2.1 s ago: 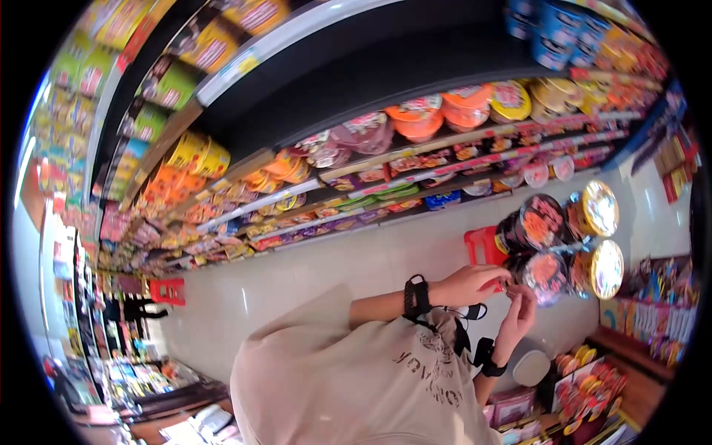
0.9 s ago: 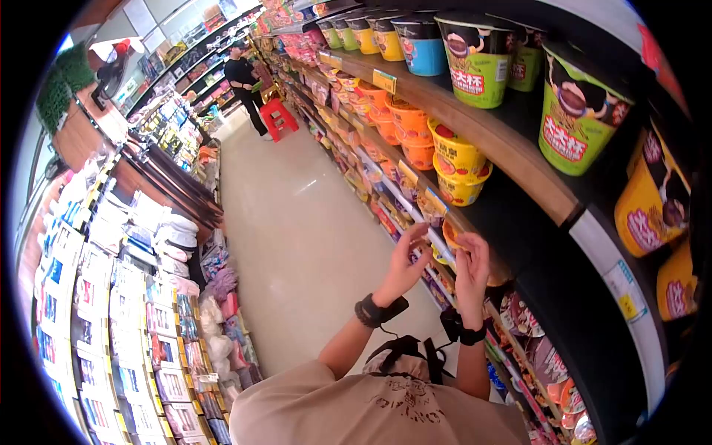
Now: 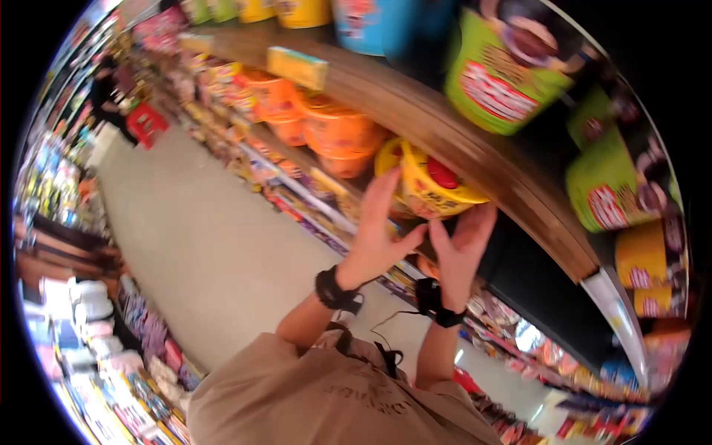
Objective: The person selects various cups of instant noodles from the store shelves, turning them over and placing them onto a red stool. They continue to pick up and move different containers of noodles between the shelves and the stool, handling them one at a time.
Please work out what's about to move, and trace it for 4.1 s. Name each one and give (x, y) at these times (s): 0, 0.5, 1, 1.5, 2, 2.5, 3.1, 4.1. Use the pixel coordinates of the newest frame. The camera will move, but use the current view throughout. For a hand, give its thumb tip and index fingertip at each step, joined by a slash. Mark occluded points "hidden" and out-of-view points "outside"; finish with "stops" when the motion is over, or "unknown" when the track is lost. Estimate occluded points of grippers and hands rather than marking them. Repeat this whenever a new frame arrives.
yellow tomato-and-egg noodle cup: (436, 185) (485, 347) (488, 435) outside outside stops
left hand: (419, 230)/(396, 170) (448, 363)/(465, 319) (462, 428)/(485, 420) outside/(503, 444) (513, 442)/(527, 436) (511, 437)/(524, 433) (479, 440)/(499, 431) (389, 205)/(377, 179)
right hand: (429, 223)/(484, 189) (461, 379)/(509, 364) outside outside outside outside outside (440, 260)/(465, 237)

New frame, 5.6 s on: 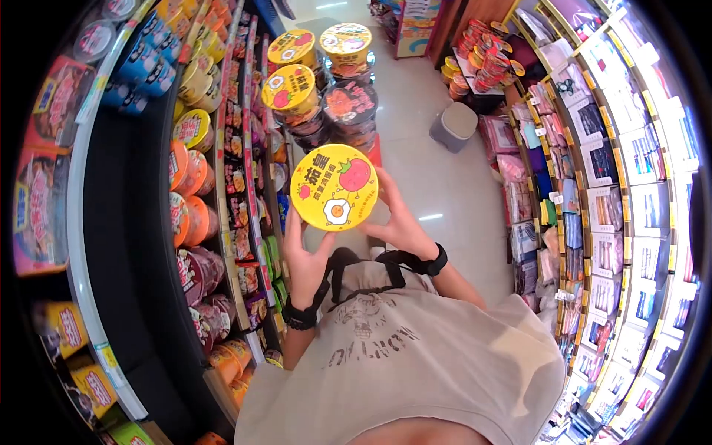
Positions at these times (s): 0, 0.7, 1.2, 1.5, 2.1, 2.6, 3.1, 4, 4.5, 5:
yellow tomato-and-egg noodle cup: (334, 187) (353, 94) (351, 85) stops
left hand: (332, 231)/(303, 200) (346, 125)/(325, 101) (345, 118)/(323, 94) (341, 120)/(324, 97) (332, 151)/(327, 136) (351, 243)/(340, 231) (334, 386)/(320, 384) outside outside outside
right hand: (358, 229)/(374, 165) (359, 122)/(379, 81) (356, 106)/(376, 72) (361, 107)/(377, 70) (364, 148)/(365, 150) (340, 228)/(331, 225) (320, 380)/(312, 380) outside outside outside/(238, 433)

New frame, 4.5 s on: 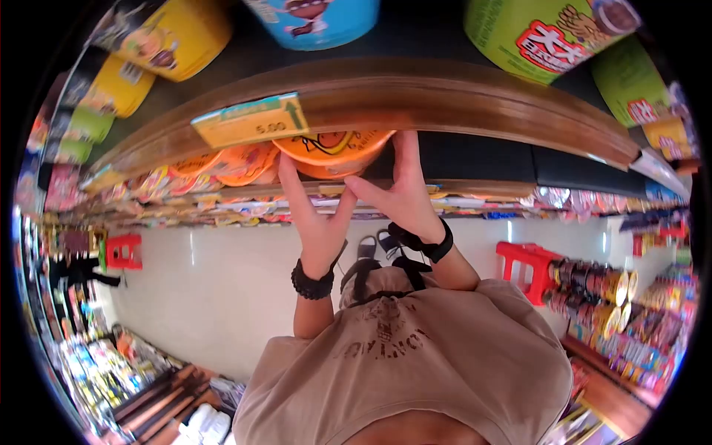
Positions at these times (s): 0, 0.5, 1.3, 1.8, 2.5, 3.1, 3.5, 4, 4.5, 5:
orange tomato-and-beef noodle cup: (333, 147) (480, 210) (567, 329) (590, 336) (626, 336) (637, 331) (637, 321) stops
left hand: (351, 187)/(286, 155) (435, 251)/(427, 206) (537, 337)/(562, 310) (572, 339)/(591, 320) (620, 330)/(634, 321) (632, 332)/(639, 321) (631, 324)/(639, 313) (628, 323)/(635, 311) (628, 328)/(637, 317) (606, 344)/(614, 336)
right hand: (351, 180)/(386, 114) (448, 262)/(501, 224) (551, 355)/(571, 345) (578, 349)/(589, 351) (613, 341)/(621, 349) (629, 342)/(634, 341) (629, 334)/(636, 332) (627, 333)/(634, 330) (622, 342)/(627, 339) (615, 352)/(618, 348)

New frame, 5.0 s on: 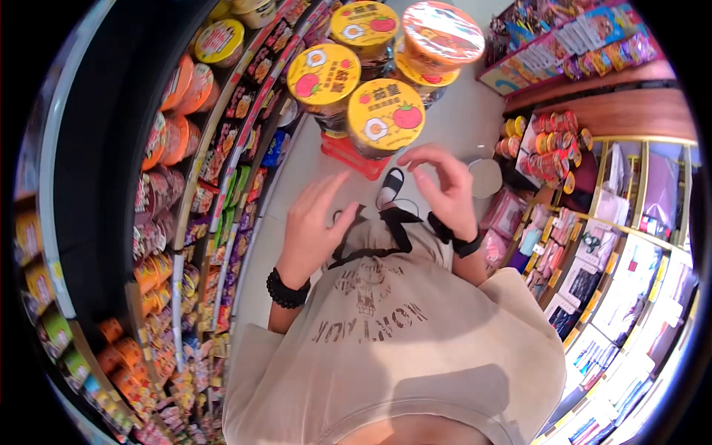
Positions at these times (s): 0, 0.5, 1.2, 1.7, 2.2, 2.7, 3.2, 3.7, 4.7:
orange tomato-and-beef noodle cup: hidden (128, 352) (128, 352) (128, 352) (126, 350) (153, 334) (185, 282) (213, 163) outside
left hand: (348, 206)/(344, 176) (235, 331)/(219, 323) (212, 368)/(204, 369) (147, 369)/(141, 375) (145, 367)/(134, 372) (159, 350)/(140, 340) (180, 314)/(160, 282) (192, 218)/(169, 173) (329, 23)/outside
right hand: (414, 174)/(408, 158) (234, 298)/(230, 298) (190, 362)/(186, 363) (132, 361)/(119, 349) (131, 368)/(115, 352) (166, 369)/(150, 353) (206, 337)/(208, 324) (216, 233)/(243, 195) (330, 24)/(376, 7)

